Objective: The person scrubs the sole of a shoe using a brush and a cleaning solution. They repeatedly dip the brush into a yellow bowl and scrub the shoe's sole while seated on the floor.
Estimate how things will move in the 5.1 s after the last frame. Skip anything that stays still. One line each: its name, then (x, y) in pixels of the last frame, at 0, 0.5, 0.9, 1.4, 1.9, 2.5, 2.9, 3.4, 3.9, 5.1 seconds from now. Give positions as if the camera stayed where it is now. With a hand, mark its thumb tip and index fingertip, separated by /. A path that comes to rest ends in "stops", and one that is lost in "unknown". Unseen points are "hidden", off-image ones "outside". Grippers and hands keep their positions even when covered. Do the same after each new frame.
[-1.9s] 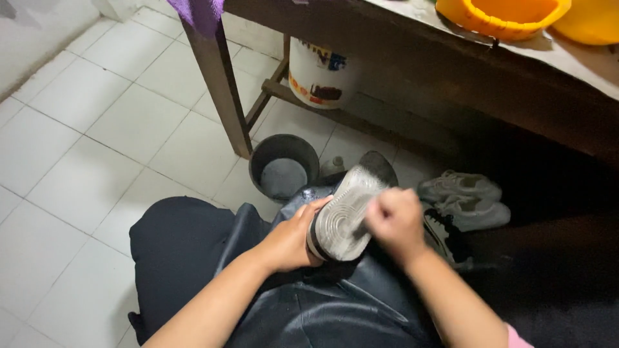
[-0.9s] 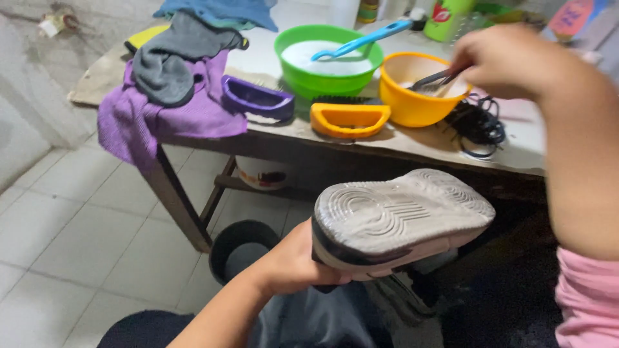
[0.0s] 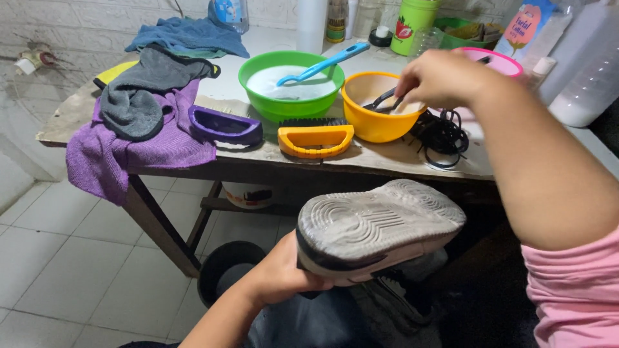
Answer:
sneaker with pale patterned sole: (381, 229) (309, 291) (301, 305) (299, 304) (301, 304) (298, 283) (295, 300) (299, 297) (297, 288) (296, 295)
small black scrubbing brush: (399, 102) (347, 195) (308, 296) (300, 308) (306, 278) (298, 298) (292, 313) (315, 268) (308, 305) (315, 279)
left hand: (336, 285)/(350, 224) outside/(276, 288) outside/(279, 301) outside/(281, 297) outside/(282, 298) outside/(283, 296) outside/(282, 294) outside/(280, 294) outside/(280, 293) outside/(278, 289)
right hand: (406, 101)/(399, 98) (379, 197)/(361, 194) (316, 272)/(326, 281) (304, 275)/(318, 289) (308, 256)/(321, 272) (273, 309)/(292, 318) (293, 282)/(309, 292) (317, 245)/(330, 256) (281, 314)/(302, 323) (316, 253)/(327, 265)

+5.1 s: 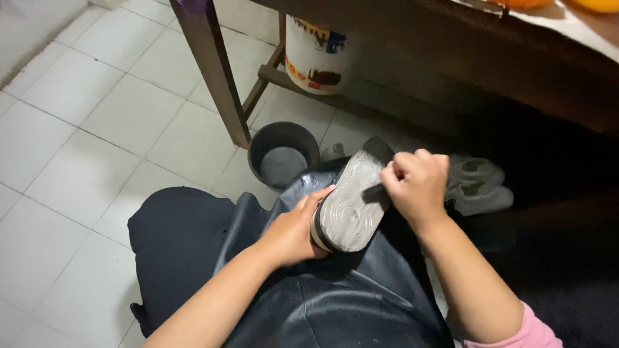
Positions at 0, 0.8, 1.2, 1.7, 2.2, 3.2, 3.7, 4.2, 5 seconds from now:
sneaker with pale patterned sole: (353, 201) (353, 198) (351, 196) (352, 195) (351, 198) (357, 199) (353, 199) (354, 192) (520, 183)
small black scrubbing brush: (379, 191) (375, 206) (362, 232) (370, 207) (369, 195) (370, 170) (368, 201) (394, 168) outside
left hand: (327, 254)/(334, 189) (327, 254)/(334, 186) (326, 249)/(333, 185) (327, 248)/(333, 183) (327, 251)/(334, 186) (329, 249)/(336, 188) (327, 253)/(335, 188) (334, 240)/(328, 180) (449, 238)/(463, 161)
right hand: (389, 165)/(399, 182) (386, 174)/(401, 193) (368, 200)/(388, 225) (378, 177)/(393, 200) (378, 166)/(391, 184) (381, 151)/(393, 164) (379, 173)/(394, 192) (411, 162)/(408, 171) outside

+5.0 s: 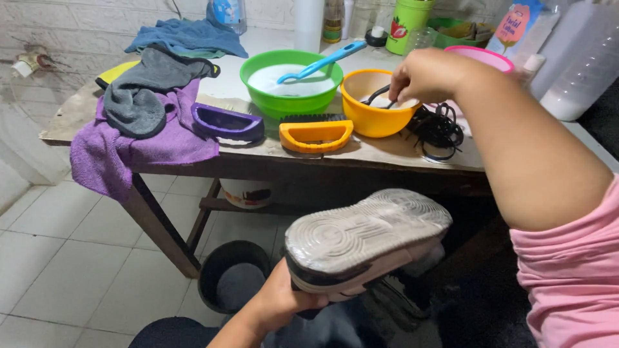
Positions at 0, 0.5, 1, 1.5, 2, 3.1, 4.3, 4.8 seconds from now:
sneaker with pale patterned sole: (368, 242) (339, 250) (311, 296) (306, 292) (308, 293) (304, 297) (303, 286) (309, 294)
small black scrubbing brush: (394, 102) (399, 56) (320, 281) (301, 338) (326, 261) (305, 277) (300, 324) (323, 261)
left hand: (330, 298)/(338, 236) (318, 310)/(305, 243) outside/(284, 297) outside/(284, 294) outside/(284, 290) outside/(286, 290) outside/(285, 287) outside/(288, 289)
right hand: (401, 101)/(393, 104) (433, 56)/(417, 51) (315, 276)/(335, 282) (295, 309)/(316, 319) (331, 247)/(338, 256) (309, 254)/(322, 268) (301, 288)/(318, 300) (329, 243)/(338, 249)

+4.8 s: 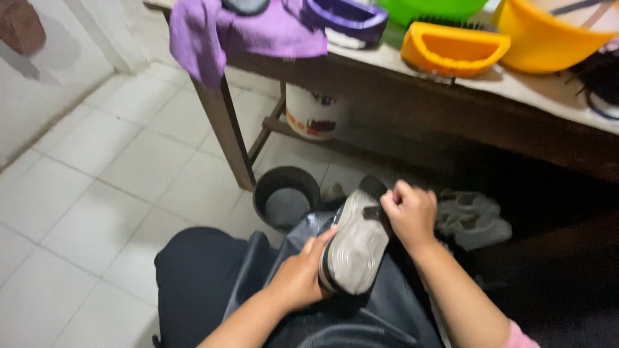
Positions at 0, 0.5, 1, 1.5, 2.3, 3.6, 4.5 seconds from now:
sneaker with pale patterned sole: (357, 240) (355, 225) (355, 244) (355, 244) (351, 242) (350, 239) (372, 225)
small black scrubbing brush: (377, 212) (336, 266) (369, 220) (384, 213) (358, 245) (369, 242) (423, 210)
left hand: (337, 287)/(336, 229) (337, 290)/(335, 232) (339, 290)/(336, 233) (333, 294)/(334, 233) (337, 294)/(334, 232) (330, 290)/(331, 230) (348, 269)/(348, 216)
right hand: (389, 196)/(398, 204) (342, 234)/(359, 248) (380, 200)/(387, 212) (392, 200)/(398, 211) (370, 217)/(384, 234) (379, 221)/(386, 232) (451, 229)/(433, 212)

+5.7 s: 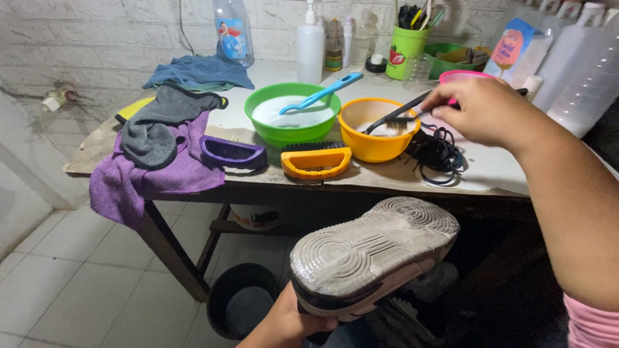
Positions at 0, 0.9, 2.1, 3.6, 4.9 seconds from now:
sneaker with pale patterned sole: (372, 257) (306, 325) (313, 327) (311, 325) (308, 327)
small black scrubbing brush: (411, 119) (323, 315) (341, 327) outside (332, 320)
left hand: (338, 322)/(341, 262) outside/(281, 320) outside/(289, 321) outside/(285, 321) outside/(279, 320)
right hand: (436, 114)/(426, 111) (320, 309)/(337, 308) (342, 297)/(357, 310) (327, 330)/(344, 344) (335, 291)/(352, 310)

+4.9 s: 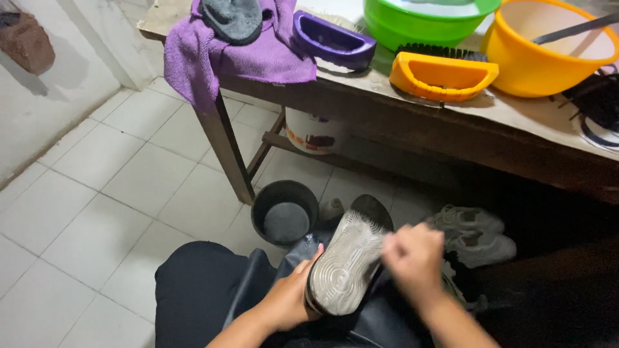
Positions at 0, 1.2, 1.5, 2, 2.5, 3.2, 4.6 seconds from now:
sneaker with pale patterned sole: (348, 258) (349, 254) (351, 252) (420, 246) (500, 213) (467, 199) (360, 259)
small black scrubbing brush: (379, 261) (355, 278) (380, 232) (617, 72) (552, 46) (589, 36) (374, 289)
left hand: (326, 313)/(321, 243) (332, 309)/(324, 240) (334, 304)/(328, 240) (371, 305)/(387, 243) (438, 268)/(457, 217) (411, 254)/(429, 205) (339, 306)/(330, 253)
right hand: (389, 235)/(403, 258) (354, 252)/(373, 267) (384, 219)/(399, 238) (607, 93)/(579, 71) outside/(569, 33) outside/(586, 29) (368, 265)/(390, 277)

